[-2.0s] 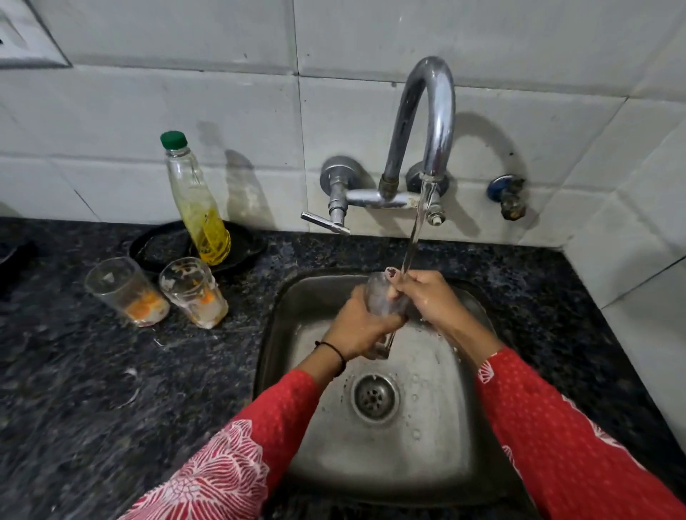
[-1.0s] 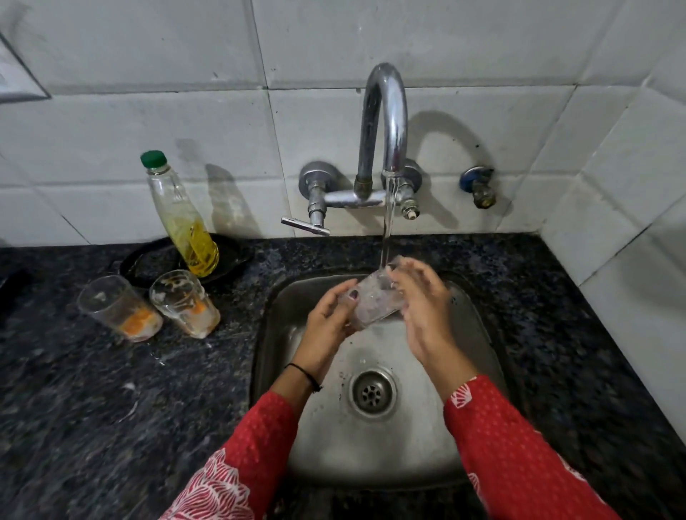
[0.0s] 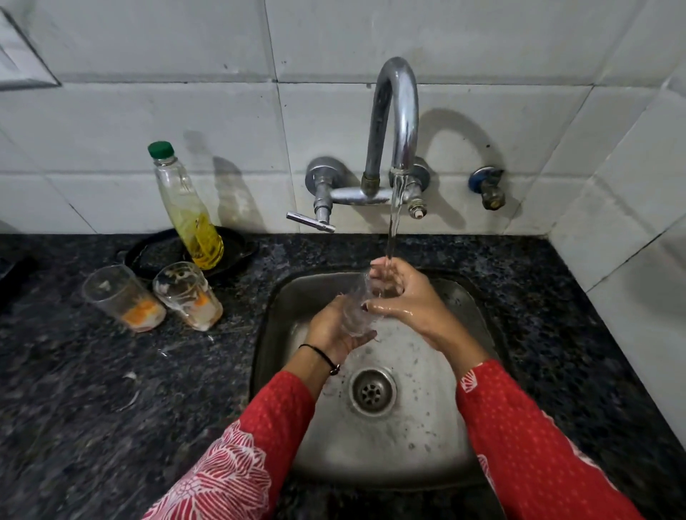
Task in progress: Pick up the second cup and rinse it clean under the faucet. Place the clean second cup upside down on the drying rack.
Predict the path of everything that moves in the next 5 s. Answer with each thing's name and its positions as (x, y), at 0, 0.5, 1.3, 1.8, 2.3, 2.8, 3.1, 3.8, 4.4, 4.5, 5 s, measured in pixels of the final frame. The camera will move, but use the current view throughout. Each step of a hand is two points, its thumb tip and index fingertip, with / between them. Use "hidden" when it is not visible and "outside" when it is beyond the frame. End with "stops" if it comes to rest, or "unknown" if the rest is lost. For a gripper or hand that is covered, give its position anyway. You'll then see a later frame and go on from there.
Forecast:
clear drinking glass: (367, 302) (378, 301) (371, 304) (380, 309) (353, 370) (306, 396) (281, 367) outside outside outside outside
left hand: (346, 295)/(369, 299) (359, 284)/(362, 285) (389, 334)/(370, 299) (328, 229)/(310, 216) (340, 327)/(339, 311) (313, 412)/(296, 362) (282, 396)/(260, 332) outside outside outside outside
right hand: (365, 305)/(369, 266) (369, 307)/(394, 274) (350, 303)/(378, 276) (360, 318)/(380, 283) (357, 341)/(371, 339) (325, 371)/(313, 397) (303, 393)/(296, 338) outside outside outside outside

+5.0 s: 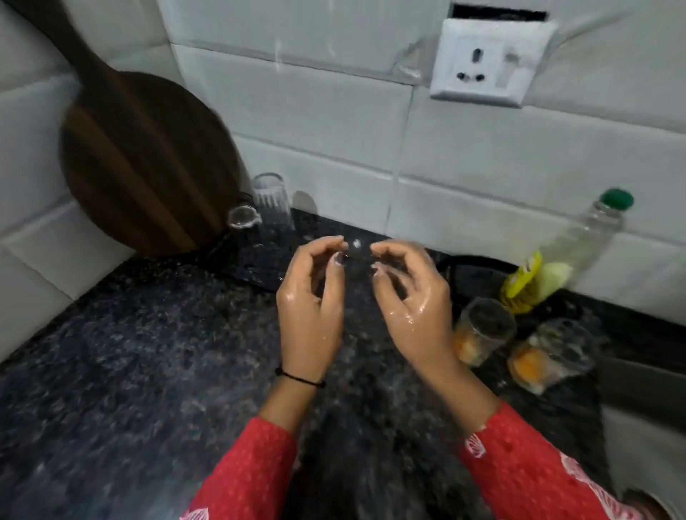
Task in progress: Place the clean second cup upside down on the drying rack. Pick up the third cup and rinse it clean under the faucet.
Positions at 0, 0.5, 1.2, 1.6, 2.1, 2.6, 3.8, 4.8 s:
clear faceted drinking glass: (552, 355) (552, 350) outside outside outside outside outside outside
left hand: (334, 258)/(339, 242) (580, 376)/(536, 330) outside outside outside outside outside outside
right hand: (379, 269)/(373, 244) (536, 366)/(585, 333) outside outside outside outside outside outside

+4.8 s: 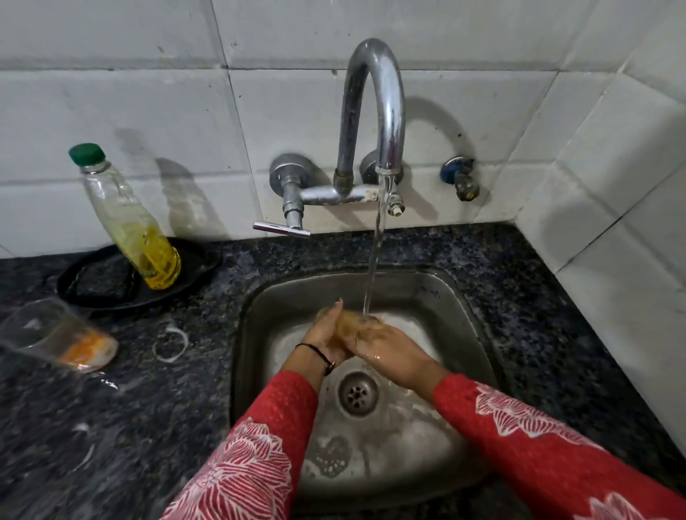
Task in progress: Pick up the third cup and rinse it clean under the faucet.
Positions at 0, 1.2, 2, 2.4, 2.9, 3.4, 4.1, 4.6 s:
clear faceted drinking glass: (352, 325) (353, 320) (352, 327) (363, 333) (347, 321) (366, 311) stops
left hand: (342, 298)/(367, 319) (341, 295)/(367, 308) (324, 305)/(345, 312) (349, 326)/(343, 306) (364, 353)/(343, 321) (394, 320)/(364, 292) (388, 327)/(379, 313) (389, 336)/(364, 295)
right hand: (367, 346)/(360, 343) (348, 330)/(336, 331) (381, 319)/(369, 327) (391, 322)/(379, 324) (344, 294)/(345, 309) (360, 282)/(358, 286) (364, 286)/(365, 295) (357, 294)/(361, 309)

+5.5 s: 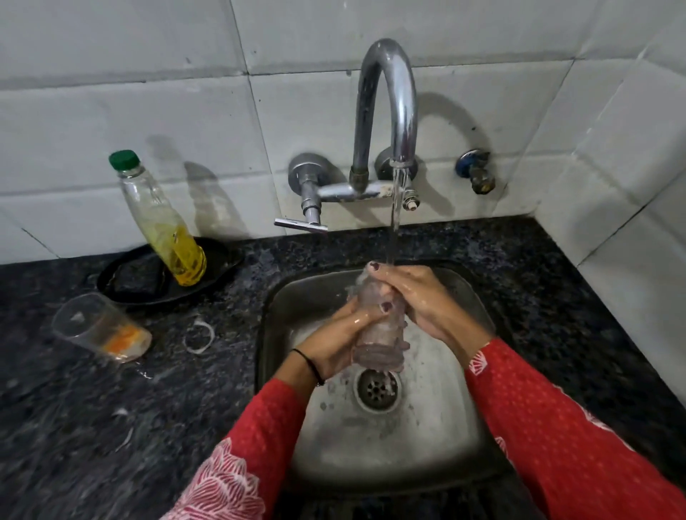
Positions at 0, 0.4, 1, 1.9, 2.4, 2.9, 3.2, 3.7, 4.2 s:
clear faceted drinking glass: (379, 325) (381, 314) (374, 306) (370, 311) (384, 303) (389, 307) (363, 326) (375, 301) (355, 387)
chrome tap handle: (301, 225) (301, 225) (301, 225) (301, 225) (301, 225) (301, 225) (301, 225) (315, 212) (312, 220)
left hand: (394, 312)/(399, 298) (405, 325)/(397, 298) (368, 299)/(364, 276) (358, 315)/(375, 314) (361, 288)/(364, 286) (370, 295)/(368, 283) (321, 293)/(325, 288) (320, 226)/(302, 200) (365, 406)/(340, 356)
right hand: (367, 269)/(370, 289) (368, 273)/(378, 287) (400, 282)/(392, 285) (356, 307)/(359, 268) (388, 326)/(391, 280) (407, 300)/(391, 299) (363, 298)/(375, 299) (359, 288)/(381, 265) (365, 373)/(345, 390)

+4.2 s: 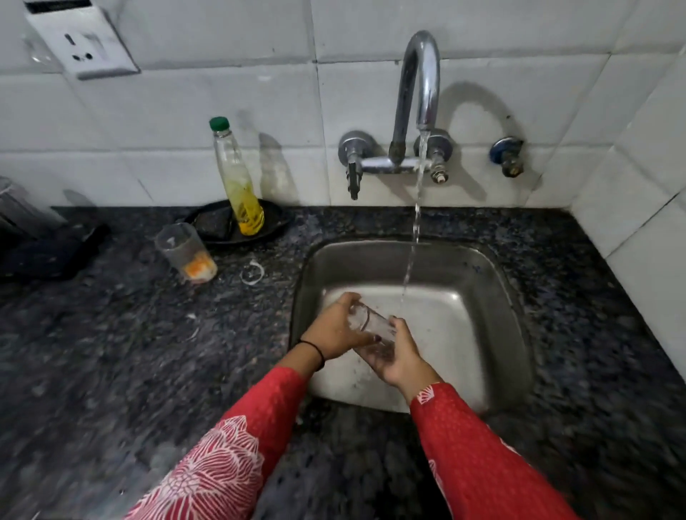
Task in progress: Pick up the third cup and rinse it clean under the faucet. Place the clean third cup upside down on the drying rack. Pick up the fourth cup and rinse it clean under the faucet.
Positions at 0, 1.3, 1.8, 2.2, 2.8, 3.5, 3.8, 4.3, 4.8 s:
clear faceted drinking glass: (372, 325) (34, 160) (55, 204) (50, 207) (56, 212) (56, 212) (56, 212) (56, 212) hidden
clear smooth drinking glass: (187, 254) (187, 254) (187, 254) (187, 254) (187, 254) (325, 256) (396, 256) (397, 263) (412, 284)
chrome tap handle: (354, 179) (354, 179) (354, 179) (354, 179) (354, 179) (354, 179) (354, 176) (343, 189) (343, 189)
left hand: (377, 336)/(362, 299) (13, 161)/(2, 149) (37, 224)/(38, 207) (37, 227)/(33, 210) (118, 240)/(126, 227) (289, 244)/(296, 227) (371, 175)/(364, 179) (335, 199)/(347, 205) (408, 277)/(422, 285)
right hand: (382, 315)/(363, 326) (12, 178)/(37, 159) (46, 220)/(54, 201) (50, 226)/(62, 201) (141, 253)/(188, 215) (307, 264)/(328, 233) (378, 262)/(404, 227) (379, 271)/(407, 237) (402, 295)/(415, 258)

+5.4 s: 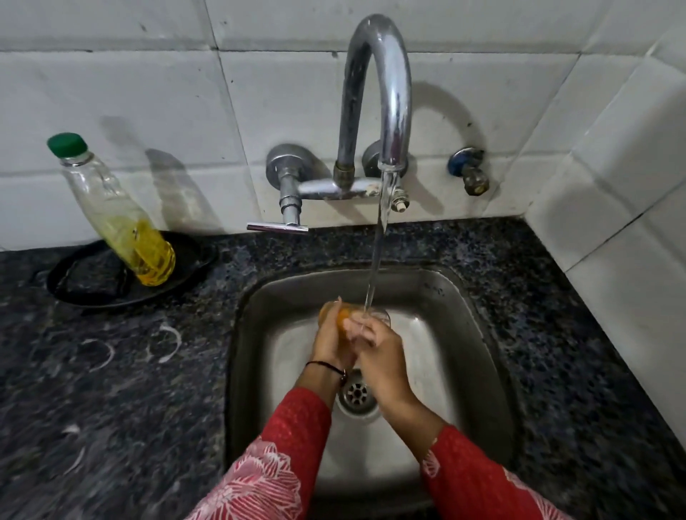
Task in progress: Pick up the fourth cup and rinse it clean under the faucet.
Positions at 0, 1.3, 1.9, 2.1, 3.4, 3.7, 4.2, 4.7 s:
clear smooth drinking glass: (354, 321) (351, 313) (350, 318) (359, 312) (351, 314) (355, 317) (360, 318) (371, 320)
left hand: (345, 301)/(352, 310) (356, 290)/(360, 300) (351, 290)/(365, 310) (348, 290)/(371, 308) (335, 294)/(371, 306) (334, 293)/(369, 316) (331, 293)/(368, 312) (363, 283)/(358, 291)
right hand: (347, 336)/(342, 316) (338, 325)/(327, 320) (363, 346)/(361, 342) (350, 315)/(337, 311) (344, 314)/(348, 306) (356, 339)/(344, 335) (350, 339)/(342, 327) (388, 317)/(374, 315)

